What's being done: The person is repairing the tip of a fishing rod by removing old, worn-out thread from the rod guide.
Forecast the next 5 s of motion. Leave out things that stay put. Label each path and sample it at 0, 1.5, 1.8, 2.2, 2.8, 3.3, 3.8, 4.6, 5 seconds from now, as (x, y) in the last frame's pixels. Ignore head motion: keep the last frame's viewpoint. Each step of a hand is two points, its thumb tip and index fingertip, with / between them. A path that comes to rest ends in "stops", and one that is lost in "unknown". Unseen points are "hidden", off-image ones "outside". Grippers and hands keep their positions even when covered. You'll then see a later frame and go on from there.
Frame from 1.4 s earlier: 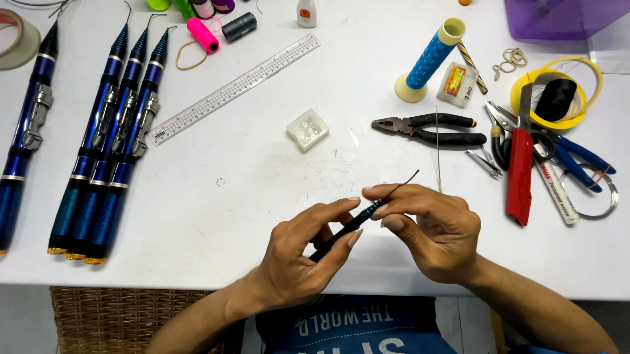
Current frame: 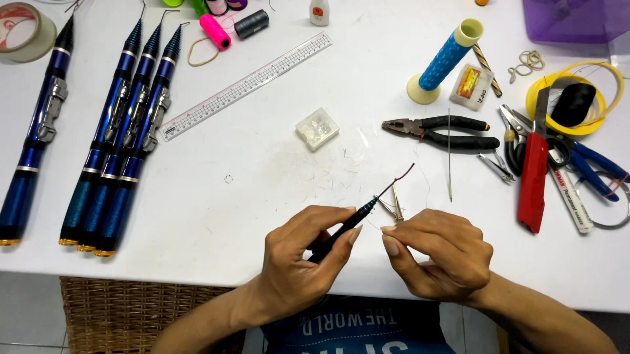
dark fishing rod tip section: (350, 223) (354, 223) (353, 221) (352, 221) (352, 223) (350, 219) (347, 215) (341, 216) (337, 218)
long thin metal needle: (450, 155) (450, 155) (450, 155) (450, 155) (450, 155) (450, 155) (450, 155) (447, 152) (381, 133)
left hand: (354, 232)/(352, 211) (358, 230)/(358, 209) (356, 231)/(357, 207) (353, 235)/(357, 209) (356, 237)/(360, 209) (360, 229)/(359, 202) (356, 223)/(354, 198) (347, 225)/(347, 202) (346, 226)/(348, 204)
right hand: (389, 236)/(393, 231) (385, 230)/(389, 229) (384, 230)/(388, 228) (385, 224)/(388, 222) (365, 228)/(369, 230) (355, 232)/(360, 233) (376, 227)/(375, 210) (455, 166)/(464, 173) (402, 139)/(405, 143)

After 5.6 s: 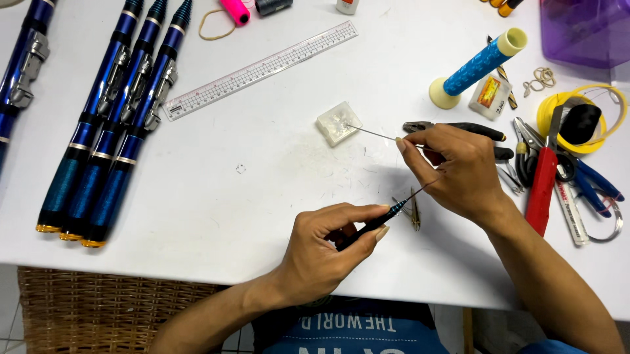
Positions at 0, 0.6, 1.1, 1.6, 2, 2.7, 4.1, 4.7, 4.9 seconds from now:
long thin metal needle: (392, 139) (431, 163) (459, 252) (450, 246) (457, 251) (505, 164) (495, 163) stops
silver nail clipper: (413, 212) (413, 212) (413, 212) (413, 212) (413, 212) (413, 212) (420, 211) (435, 204) (430, 204)
right hand: (400, 141)/(406, 145) (453, 170)/(456, 176) (481, 261)/(484, 257) (468, 257)/(473, 253) (478, 261)/(482, 258) (496, 184)/(496, 191) (420, 231)/(425, 223) (404, 218)/(435, 212) (398, 214)/(432, 209)

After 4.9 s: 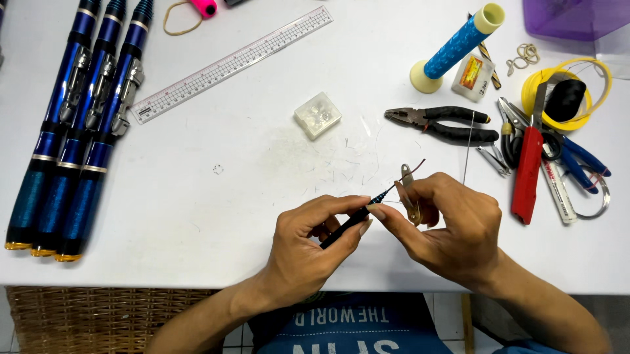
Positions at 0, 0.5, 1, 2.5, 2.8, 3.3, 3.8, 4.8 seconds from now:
dark fishing rod tip section: (357, 216) (357, 216) (357, 217) (353, 218) (354, 219) (357, 219) (362, 217) (407, 204)
silver nail clipper: (408, 196) (430, 189) (421, 197) (391, 207) (392, 208) (413, 192) (407, 210) (412, 207)
left hand: (365, 225)/(368, 199) (366, 224)/(368, 200) (366, 226)/(366, 195) (364, 227)/(370, 198) (364, 226)/(370, 198) (365, 229)/(363, 189) (371, 227)/(360, 187) (415, 211)/(420, 170)
right hand: (375, 208)/(410, 201) (430, 209)/(437, 210) (422, 221)/(450, 150) (401, 227)/(389, 188) (401, 226)/(391, 194) (407, 218)/(424, 171) (410, 224)/(424, 214) (454, 208)/(428, 169)

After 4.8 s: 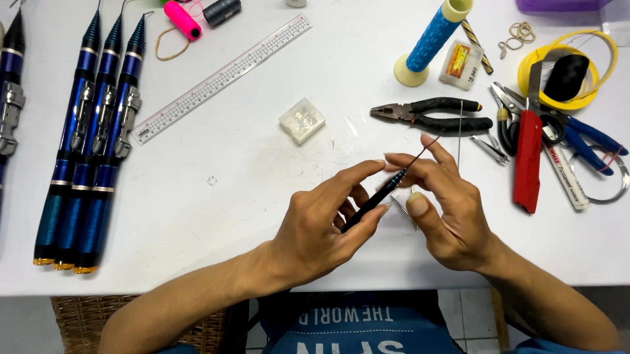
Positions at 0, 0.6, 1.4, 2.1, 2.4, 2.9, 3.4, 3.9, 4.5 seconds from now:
left hand: (384, 208)/(380, 167) (374, 205)/(371, 177) (370, 210)/(372, 176) (372, 213)/(362, 206) (369, 208)/(376, 206) (375, 213)/(373, 212) (383, 214)/(376, 202) (374, 209)/(385, 204) (376, 210)/(378, 200)
right hand: (414, 202)/(394, 165) (416, 206)/(412, 203) (428, 207)/(435, 219) (424, 204)/(437, 224) (423, 205)/(435, 225) (422, 203)/(434, 224) (421, 204)/(432, 225) (417, 203)/(429, 221) (414, 196)/(425, 215)

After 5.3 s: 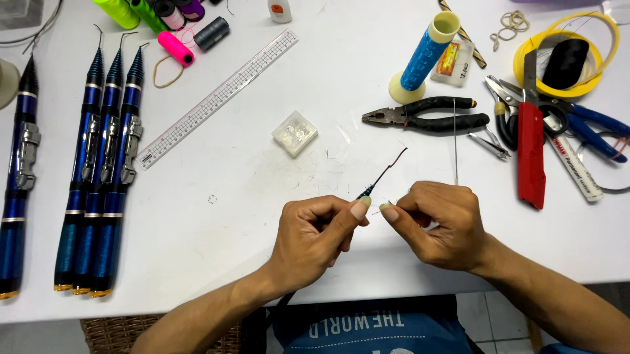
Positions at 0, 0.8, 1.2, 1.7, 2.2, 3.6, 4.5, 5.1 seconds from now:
dark fishing rod tip section: (350, 207) (321, 204) (313, 198) (307, 196) (303, 191) (332, 206) (341, 212) (343, 212)
left hand: (363, 206)/(364, 231) (327, 202)/(333, 235) (320, 195)/(326, 230) (315, 188)/(321, 224) (311, 184)/(317, 220) (338, 205)/(347, 229) (348, 220)/(344, 233) (342, 218)/(356, 228)
right hand: (385, 209)/(400, 220) (388, 117)/(395, 88) (409, 42)/(411, 42) outside outside (386, 221)/(385, 226) (400, 218)/(419, 240) (398, 217)/(419, 240)

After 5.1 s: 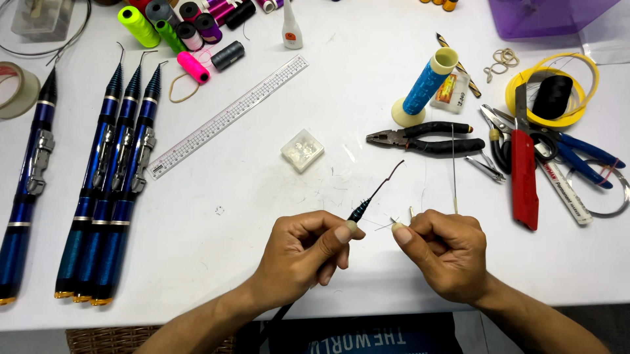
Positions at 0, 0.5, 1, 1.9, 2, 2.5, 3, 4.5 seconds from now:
dark fishing rod tip section: (348, 223) (353, 227) (355, 230) (357, 234) (356, 234) (347, 239) (341, 236) (332, 237)
long thin metal needle: (454, 170) (454, 170) (454, 170) (454, 170) (454, 170) (454, 170) (454, 170) (358, 154)
left hand: (348, 228)/(360, 239) (354, 231)/(357, 243) (363, 239)/(351, 242) (364, 239)/(367, 239) (366, 242)/(366, 238) (374, 241)/(373, 240) (367, 232)/(366, 237) (354, 235)/(355, 241)
right hand: (399, 230)/(418, 253) (398, 232)/(417, 255) (398, 233)/(414, 256) (393, 234)/(390, 231) (393, 234)/(390, 229) (388, 239)/(386, 229) (387, 236)/(380, 222) (364, 155)/(371, 158)

